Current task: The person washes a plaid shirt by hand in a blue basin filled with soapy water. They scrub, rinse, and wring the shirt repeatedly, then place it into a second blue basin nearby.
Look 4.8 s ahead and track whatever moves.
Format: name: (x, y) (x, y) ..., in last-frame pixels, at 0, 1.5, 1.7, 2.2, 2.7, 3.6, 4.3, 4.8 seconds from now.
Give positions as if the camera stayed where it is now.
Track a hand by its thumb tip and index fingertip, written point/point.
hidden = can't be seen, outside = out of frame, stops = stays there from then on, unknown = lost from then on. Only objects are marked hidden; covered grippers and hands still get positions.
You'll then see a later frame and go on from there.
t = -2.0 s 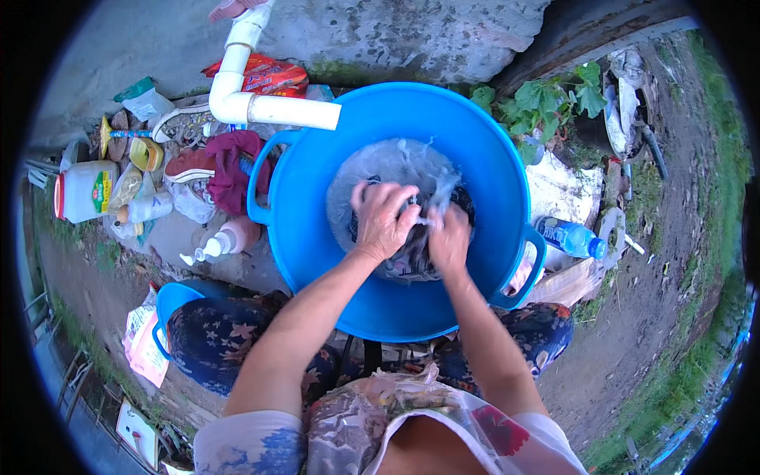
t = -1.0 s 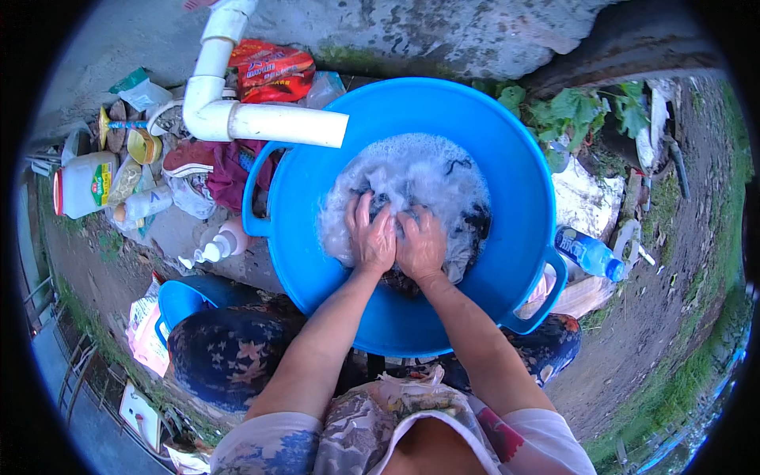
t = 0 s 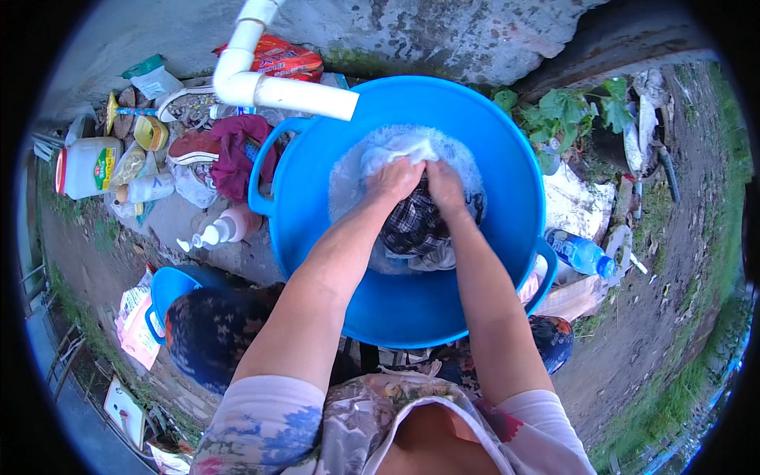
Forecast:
dark plaid shirt: (418, 220) (422, 211) (415, 211) (430, 215) (394, 233) (413, 226) (438, 186) (417, 225)
left hand: (426, 161)/(409, 169) (425, 169)/(417, 168) (434, 231)/(434, 208) (440, 176)/(430, 177) (412, 194)/(413, 183) (426, 177)/(409, 177) (356, 145)/(357, 133) (397, 203)/(394, 192)
right hand: (426, 160)/(427, 164) (443, 154)/(427, 162) (424, 226)/(434, 210) (458, 153)/(442, 161) (419, 192)/(422, 187) (429, 171)/(437, 178) (558, 161)/(556, 160) (452, 175)/(469, 168)

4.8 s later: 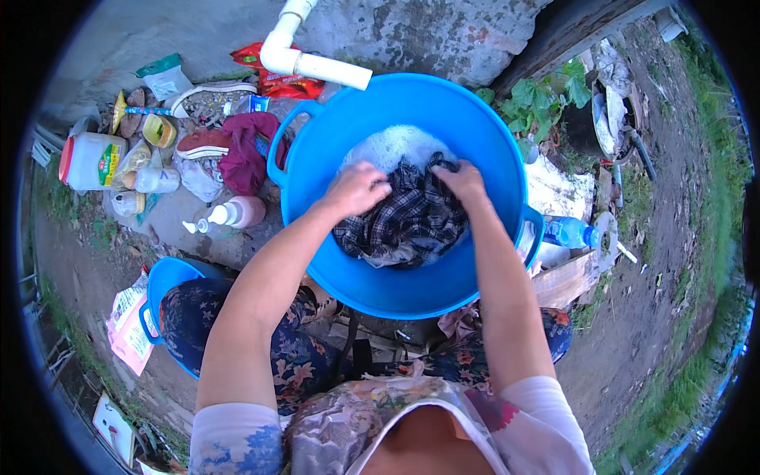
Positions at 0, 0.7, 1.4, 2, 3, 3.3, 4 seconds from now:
dark plaid shirt: (406, 214) (393, 212) (400, 216) (391, 237) (411, 232) (391, 242) (391, 241)
pale grey-white garment: (392, 256) (392, 256) (392, 256) (392, 256) hidden hidden (392, 209)
left hand: (388, 190)/(384, 183) (408, 168)/(401, 166) (402, 172)/(391, 176) (382, 195)/(384, 175) (445, 206)/(445, 187) (392, 207)/(396, 191) (370, 209)/(399, 183)
right hand: (436, 167)/(451, 162) (419, 164)/(422, 168) (416, 184)/(423, 180) (397, 215)/(409, 206) (443, 189)/(437, 197) (397, 214)/(407, 211) (416, 252)/(431, 228)

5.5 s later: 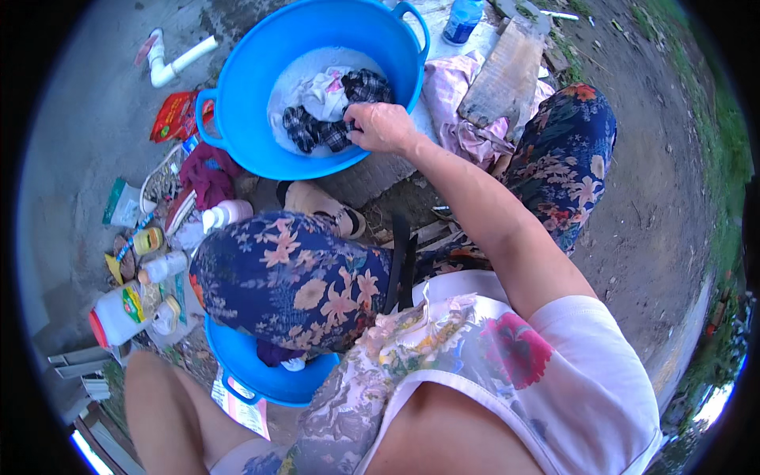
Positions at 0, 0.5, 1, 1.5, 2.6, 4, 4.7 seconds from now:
dark plaid shirt: (332, 122) (340, 120) (334, 115) (342, 134) (325, 104) (346, 126) (346, 107)
pale grey-white garment: (324, 93) (324, 93) (324, 93) (326, 104) (301, 108) stops
left hand: (343, 446)/(363, 417) (397, 446)/(437, 419) (411, 435)/(480, 407) (326, 129)/(333, 101) (265, 96)/(312, 98) (375, 143)/(345, 119) (372, 125)/(327, 106)
right hand: (352, 137)/(349, 124) (354, 140)/(351, 126) (343, 149)/(341, 134) (373, 125)/(351, 106) (337, 38)/(341, 47) (315, 119)/(318, 106) (328, 72)/(334, 66)

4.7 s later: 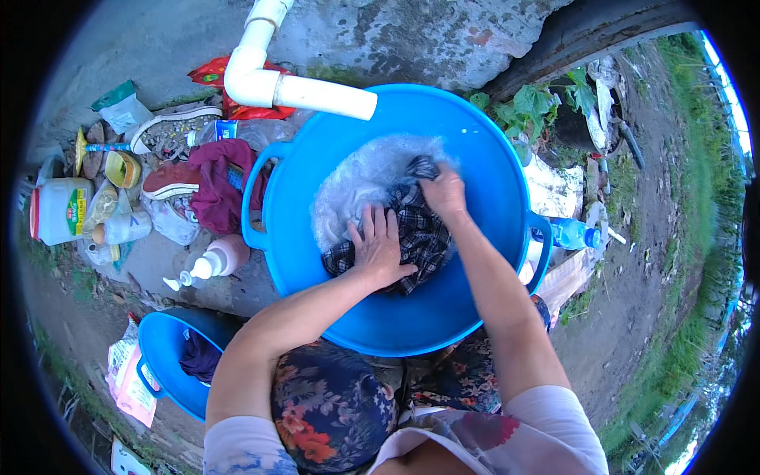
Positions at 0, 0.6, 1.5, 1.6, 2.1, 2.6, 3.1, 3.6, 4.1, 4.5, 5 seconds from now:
dark plaid shirt: (406, 232) (400, 232) (380, 246) (393, 235) (406, 231) (429, 226) (385, 249) (383, 239) (383, 238) (378, 239) (398, 233)
left hand: (416, 270)/(390, 212) (405, 258)/(385, 204) (409, 270)/(393, 221) (408, 265)/(392, 207) (414, 265)/(400, 203) (424, 248)/(410, 210) (303, 295)/(314, 295) (302, 339)/(303, 343) (291, 349)/(290, 352) (291, 341)/(287, 345) (385, 259)/(384, 204)
right hand: (418, 180)/(426, 173) (409, 193)/(435, 175) (386, 221)/(390, 208) (396, 186)/(404, 179) (412, 170)/(416, 164) (458, 170)/(453, 174) (422, 213)/(422, 196) (419, 187)/(422, 171) (418, 187)/(421, 169) (416, 186)/(418, 169) (422, 183)/(422, 177)

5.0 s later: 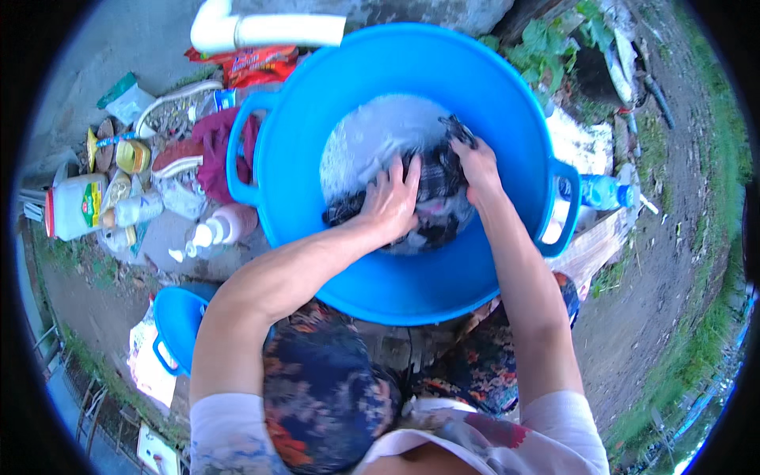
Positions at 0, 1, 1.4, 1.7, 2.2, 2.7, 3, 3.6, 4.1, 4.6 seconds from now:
dark plaid shirt: (425, 190) (415, 201) (415, 189) (396, 207) (412, 206) (434, 178) (409, 202) (407, 178) (420, 175) (416, 196)
left hand: (410, 217)/(410, 158) (423, 220)/(396, 164) (424, 223)/(395, 163) (406, 219)/(411, 177) (430, 227)/(404, 177) (435, 229)/(458, 189) (418, 224)/(392, 170) (384, 154)/(408, 147) (412, 222)/(421, 170) (408, 211)/(398, 161)
right hand: (451, 138)/(452, 133) (419, 183)/(427, 171) (412, 132)/(419, 130) (389, 188)/(395, 173) (417, 177)/(427, 164) (430, 128)/(453, 108) (408, 187)/(424, 174) (451, 198)/(450, 197) (451, 170)/(468, 164) (400, 217)/(412, 203)

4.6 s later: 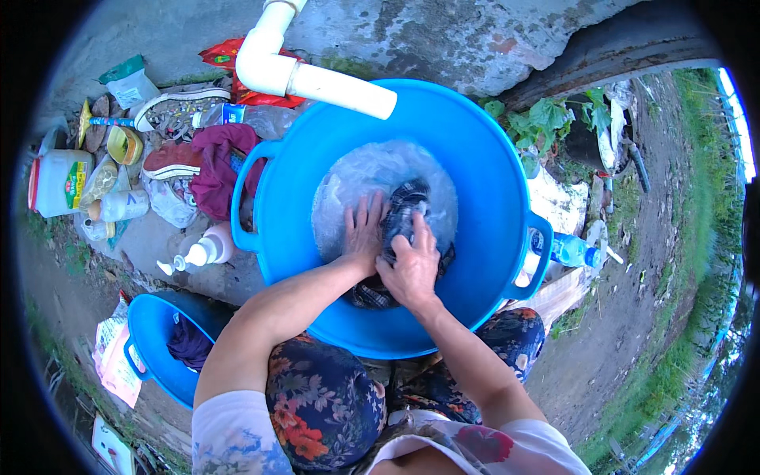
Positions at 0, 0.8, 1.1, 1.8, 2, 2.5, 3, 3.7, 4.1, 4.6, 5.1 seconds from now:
dark plaid shirt: (398, 237) (376, 247) (392, 233) (397, 238) (409, 234) (390, 245) (390, 254) (376, 235) (388, 261) (378, 250) (390, 238)
pale grey-white garment: (395, 270) (395, 270) (395, 270) (395, 270) (395, 270) (396, 200) (430, 215) (432, 213) (408, 198) (416, 245) (433, 208)
left hand: (387, 249)/(384, 201) (370, 245)/(372, 213) (383, 215)/(383, 196) (365, 220)/(377, 192) (395, 196)/(406, 180) (386, 236)/(392, 208) (434, 218)/(433, 195) (447, 232)/(446, 205) (380, 204)/(372, 191) (400, 238)/(396, 213) (423, 195)/(421, 168)
right hand: (383, 258)/(395, 246) (392, 230)/(402, 235) (409, 204)/(415, 202) (531, 448)/(519, 462) (520, 425)/(503, 442) (389, 243)/(396, 226) (426, 225)/(425, 223) (443, 207)/(436, 206) (400, 210)/(410, 203) (394, 243)/(398, 227) (442, 176)/(431, 182)

